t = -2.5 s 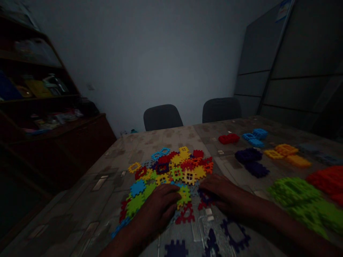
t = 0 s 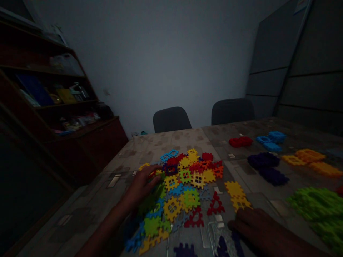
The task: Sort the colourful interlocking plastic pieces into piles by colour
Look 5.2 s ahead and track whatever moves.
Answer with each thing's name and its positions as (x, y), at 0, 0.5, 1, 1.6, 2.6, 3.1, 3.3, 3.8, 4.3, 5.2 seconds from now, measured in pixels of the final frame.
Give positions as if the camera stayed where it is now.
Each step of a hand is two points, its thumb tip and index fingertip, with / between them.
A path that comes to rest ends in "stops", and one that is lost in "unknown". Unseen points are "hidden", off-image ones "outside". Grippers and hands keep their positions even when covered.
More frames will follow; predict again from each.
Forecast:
dark purple square frame piece: (170, 170) (173, 170) (178, 184) (181, 194) (184, 191) (219, 207) (247, 236) (241, 240) stops
left hand: (160, 175)/(163, 169) (170, 177)/(174, 161) (179, 191)/(178, 172) (164, 188)/(167, 180) (147, 173)/(149, 164) (152, 178)/(156, 170) (156, 180)/(160, 173) (164, 184)/(167, 180) (197, 181)/(201, 181) (197, 189)/(198, 180)

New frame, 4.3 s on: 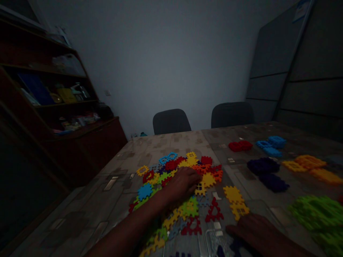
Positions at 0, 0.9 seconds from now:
left hand: (195, 186)/(200, 186) (196, 193)/(196, 184)

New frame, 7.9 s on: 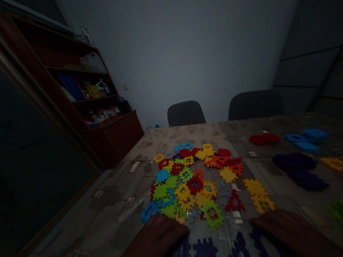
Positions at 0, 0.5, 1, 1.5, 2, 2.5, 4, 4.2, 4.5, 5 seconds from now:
dark purple triangle piece: hidden hidden hidden (214, 162) (216, 164) (215, 163) (207, 158) (224, 193) (238, 244) (245, 245)
left hand: outside/(188, 233) (196, 189)/(200, 191) (209, 168)/(208, 164) (212, 169)/(209, 163) (215, 168)/(212, 160) (214, 172)/(212, 165) (207, 160)/(205, 160) (215, 189)/(215, 185) (234, 243)/(237, 238) (235, 251)/(233, 229)

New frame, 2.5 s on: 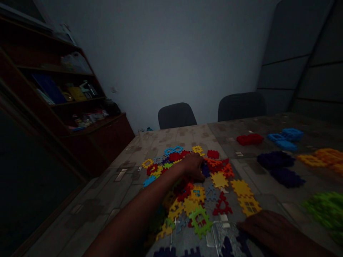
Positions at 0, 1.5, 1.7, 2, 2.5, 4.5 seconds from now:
dark purple triangle piece: (204, 166) (196, 161) (212, 198) (225, 251) (231, 252) outside
left hand: (204, 175)/(202, 167) (196, 163)/(195, 163) (203, 194)/(203, 190) (220, 251)/(224, 245) outside/(220, 235) (172, 186)/(175, 182)
right hand: (261, 251)/(237, 228) outside/(235, 226) outside/(241, 226) (265, 251)/(247, 218) (250, 250)/(237, 231) outside/(209, 252)

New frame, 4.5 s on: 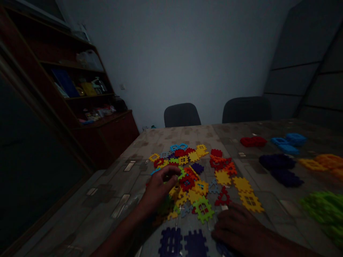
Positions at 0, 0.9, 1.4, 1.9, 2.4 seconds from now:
dark purple solid square piece: (197, 168) (201, 163) (196, 239) (199, 248) (195, 246)
left hand: (179, 176)/(181, 174) (202, 172)/(202, 160) outside/(200, 216) outside/(201, 224) (182, 253)/(185, 206)
right hand: (221, 251)/(209, 237) (251, 226)/(234, 203) (272, 231)/(253, 205) (272, 242)/(249, 210) outside/(238, 217)

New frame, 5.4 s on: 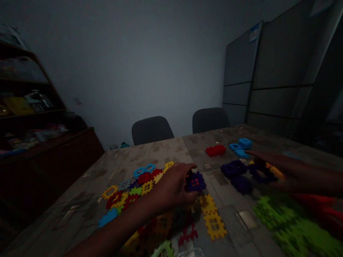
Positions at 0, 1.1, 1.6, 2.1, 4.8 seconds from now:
dark purple square frame piece: (262, 172) (239, 163) stops
dark purple window piece: (195, 182) (230, 167) (232, 167) (229, 168) (229, 168)
left hand: (192, 193)/(197, 170) (233, 179)/(228, 156) (237, 177)/(229, 165) (225, 176)/(222, 161) unknown
right hand: (265, 178)/(245, 154) (248, 173)/(225, 153) (245, 173)/(223, 156) (244, 164)/(233, 155) outside

